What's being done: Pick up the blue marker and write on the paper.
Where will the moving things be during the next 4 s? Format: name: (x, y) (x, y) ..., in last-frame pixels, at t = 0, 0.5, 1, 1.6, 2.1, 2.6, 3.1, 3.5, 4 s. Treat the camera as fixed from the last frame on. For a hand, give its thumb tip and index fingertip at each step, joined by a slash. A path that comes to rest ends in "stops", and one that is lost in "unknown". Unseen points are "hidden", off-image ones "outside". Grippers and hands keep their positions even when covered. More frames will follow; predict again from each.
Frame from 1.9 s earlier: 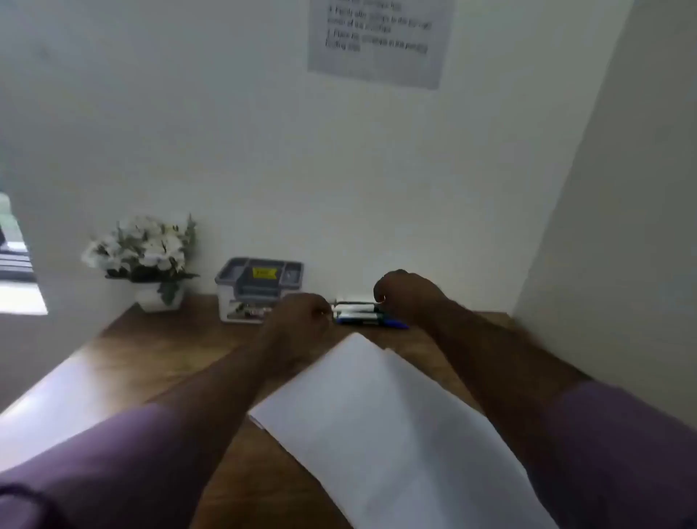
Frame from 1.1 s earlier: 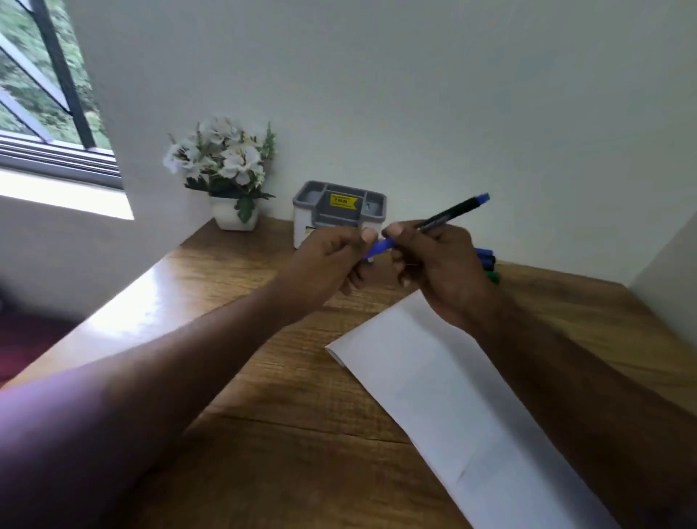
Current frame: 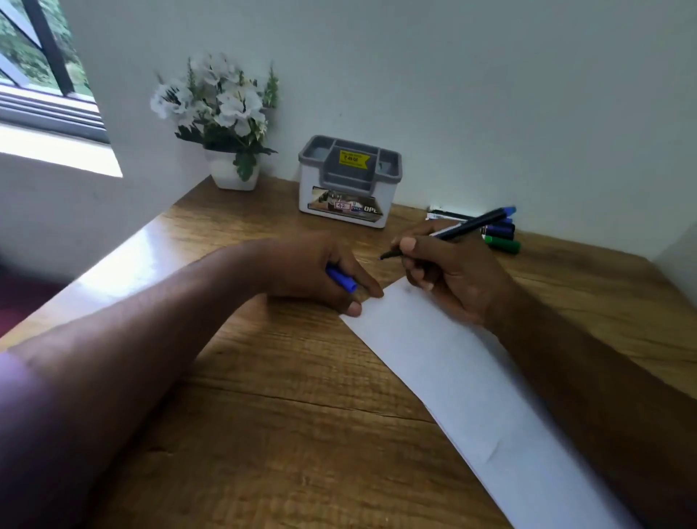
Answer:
slim black marker with blue cap: (449, 232) (418, 270) (416, 275) (418, 270) (419, 267) (423, 265) (416, 285) (428, 267) (450, 251)
left hand: (364, 312)/(388, 293) (349, 304)/(377, 298) (353, 305)/(374, 298) (353, 307)/(374, 299) (354, 306)/(375, 298) (354, 305)/(377, 297) (354, 304)/(378, 296) (356, 307)/(378, 298) (357, 306)/(383, 293)
right hand: (397, 244)/(392, 246) (366, 294)/(362, 300) (364, 301)/(358, 305) (366, 296)/(362, 301) (367, 294)/(364, 298) (372, 291)/(371, 296) (360, 308)/(355, 312) (371, 285)/(370, 295) (383, 262)/(396, 254)

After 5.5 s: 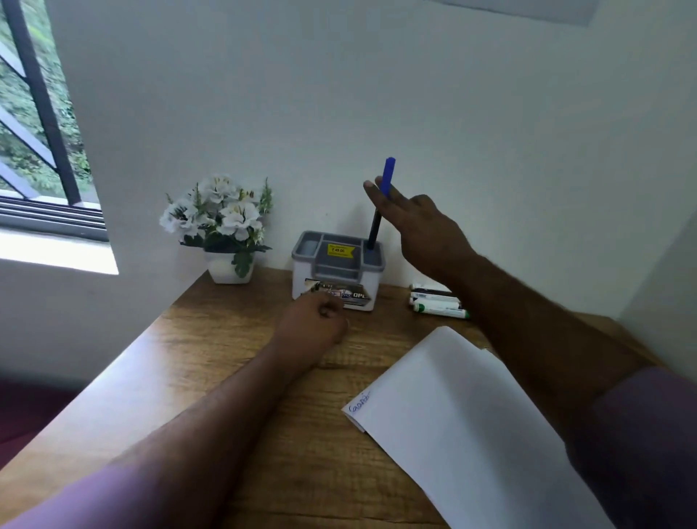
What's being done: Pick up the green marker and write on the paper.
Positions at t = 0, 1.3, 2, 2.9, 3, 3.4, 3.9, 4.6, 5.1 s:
slim black marker with blue cap: (381, 203) (366, 252) stops
white marker with green cap: (441, 311) (441, 311) (428, 316) (426, 320) (428, 334) (412, 345) (412, 348) (422, 336) (416, 341)
left hand: (345, 319)/(345, 304) (380, 319)/(377, 305) (387, 322)/(405, 319) (375, 403)/(396, 382) (371, 412)/(398, 378) (366, 423)/(388, 376) (366, 424)/(389, 380) (366, 421)/(394, 375) (364, 420)/(395, 364)
right hand: (421, 229)/(369, 182) (450, 294)/(450, 279) (407, 296)/(399, 317) (389, 327)/(390, 335) (395, 344)/(395, 348) (381, 363)/(380, 374) (374, 363)/(377, 375) (384, 349)/(389, 365) (381, 359)/(382, 367)

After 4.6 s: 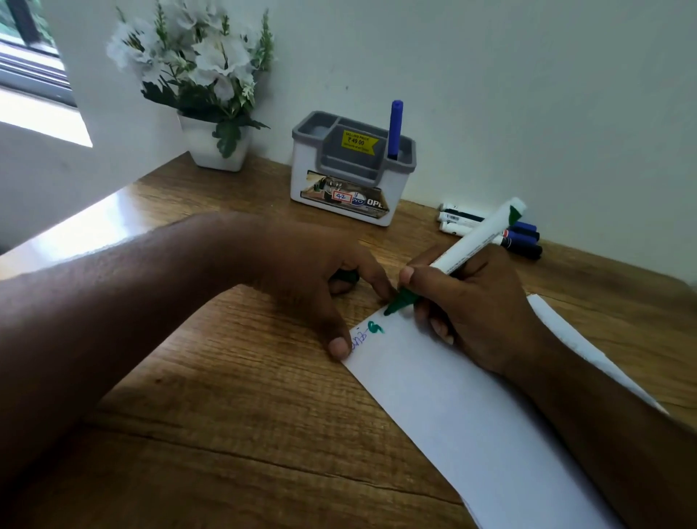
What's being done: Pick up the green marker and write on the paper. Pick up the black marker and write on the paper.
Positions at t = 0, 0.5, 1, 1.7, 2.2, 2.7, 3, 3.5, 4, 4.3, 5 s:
white marker with green cap: (457, 255) (446, 262) (453, 258) (441, 276) (484, 243) (438, 259) (428, 259) (386, 116) (355, 121) (340, 124) (340, 124)
white marker with black cap: (497, 240) (497, 240) (497, 240) (497, 240) (497, 240) (497, 240) (497, 240) (497, 240) (497, 240) (497, 240) (460, 231)
left hand: (359, 354)/(406, 303) (357, 352)/(408, 291) (357, 352)/(414, 287) (355, 348)/(402, 265) (360, 334)/(404, 213) (385, 310)/(420, 187) (377, 293)/(426, 182) (338, 214)/(349, 176) (342, 218)/(355, 194) (341, 220)/(356, 196) (365, 226)/(372, 219)
right hand: (398, 268)/(402, 289) (392, 280)/(391, 291) (401, 271)/(401, 289) (377, 290)/(381, 298) (420, 241)/(421, 252) (397, 258)/(398, 251) (368, 261)/(374, 250) (402, 153)/(358, 79) (359, 124)/(341, 124) (365, 97)/(349, 88) (454, 228)/(456, 228)

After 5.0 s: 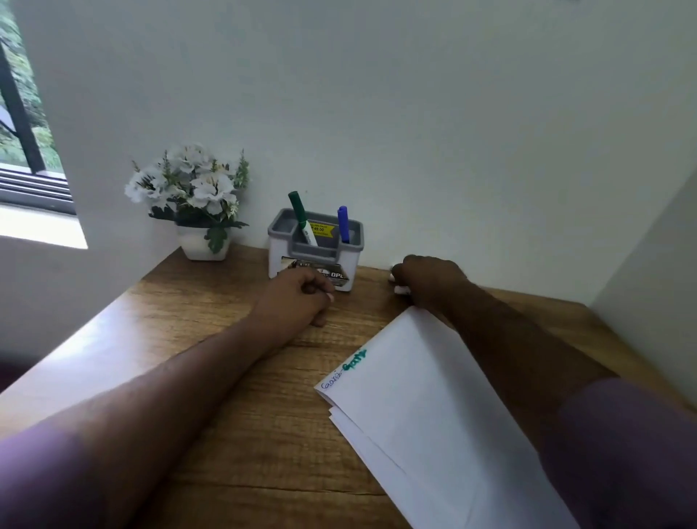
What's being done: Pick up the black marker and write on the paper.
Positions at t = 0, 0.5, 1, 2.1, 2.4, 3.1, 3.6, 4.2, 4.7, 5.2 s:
white marker with black cap: (404, 290) (385, 266) (449, 271) (404, 311) (401, 315) (407, 308) (409, 307) (411, 301) (416, 300) (433, 297)
left hand: (330, 296)/(335, 290) (363, 289)/(376, 285) (359, 300)/(321, 309) (364, 377)/(378, 327) (363, 376)/(374, 332) (363, 375)/(375, 329) (364, 376)/(375, 332) (362, 376)/(375, 334) (362, 376)/(375, 334) (362, 380)/(373, 302)
right hand: (401, 286)/(404, 285) (351, 265)/(361, 265) (419, 238)/(406, 260) (366, 328)/(367, 333) (363, 336)/(364, 339) (370, 328)/(372, 332) (373, 325)/(375, 329) (379, 321)/(380, 329) (381, 321)/(379, 326) (386, 297)/(391, 294)

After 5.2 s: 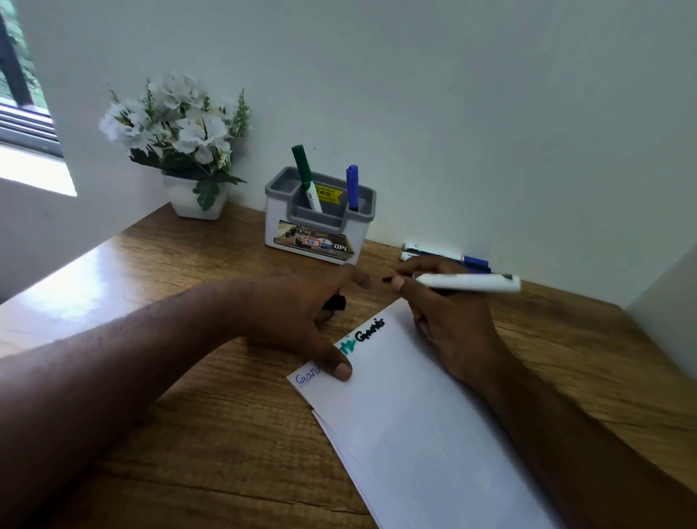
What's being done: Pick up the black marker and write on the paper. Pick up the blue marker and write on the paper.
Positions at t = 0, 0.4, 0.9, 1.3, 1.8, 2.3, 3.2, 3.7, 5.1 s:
white marker with black cap: (452, 281) (421, 280) (401, 287) (392, 287) (318, 166) (307, 168) (290, 171) stops
white marker with blue cap and red band: (437, 265) (437, 265) (437, 265) (437, 265) (437, 265) (432, 264) (425, 262) (387, 245) (438, 272)
left hand: (356, 370)/(379, 282) (362, 359)/(372, 237) (369, 348)/(387, 240) (346, 312)/(377, 259) (270, 243)/(258, 201) (274, 239)/(271, 208) (344, 249)/(345, 266) (370, 265)/(380, 251) (389, 370)/(393, 312)
right hand: (394, 277)/(401, 274) (394, 278)/(384, 274) (379, 287)/(379, 287) (357, 290)/(361, 282) (323, 176)/(325, 153) (280, 181)/(264, 151) (439, 266)/(430, 261) (373, 238)/(363, 246) (405, 276)/(406, 290)

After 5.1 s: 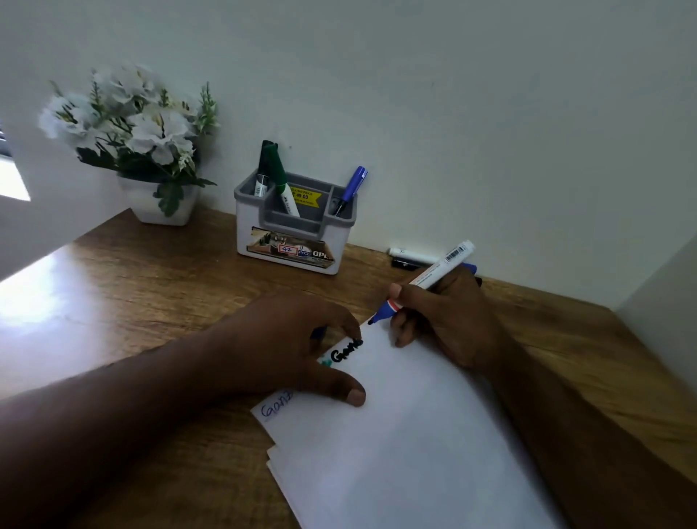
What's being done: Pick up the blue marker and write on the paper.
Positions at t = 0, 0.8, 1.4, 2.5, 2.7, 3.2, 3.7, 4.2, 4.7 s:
white marker with blue cap and red band: (423, 282) (415, 290) (417, 288) (426, 280) (414, 293) (423, 283) (429, 279) (404, 287) (337, 292)
left hand: (370, 394)/(375, 326) (372, 393)/(366, 338) (371, 392)/(366, 334) (371, 393)/(368, 333) (371, 392)/(367, 335) (370, 391)/(366, 334) (371, 355)/(355, 231) (344, 329)/(354, 218) (326, 313)/(328, 209)
right hand: (388, 285)/(389, 301) (379, 299)/(382, 310) (384, 296)/(388, 307) (393, 292)/(397, 299) (380, 305)/(382, 312) (389, 288)/(392, 296) (409, 272)/(393, 266) (382, 286)/(372, 279) (316, 291)/(311, 283)

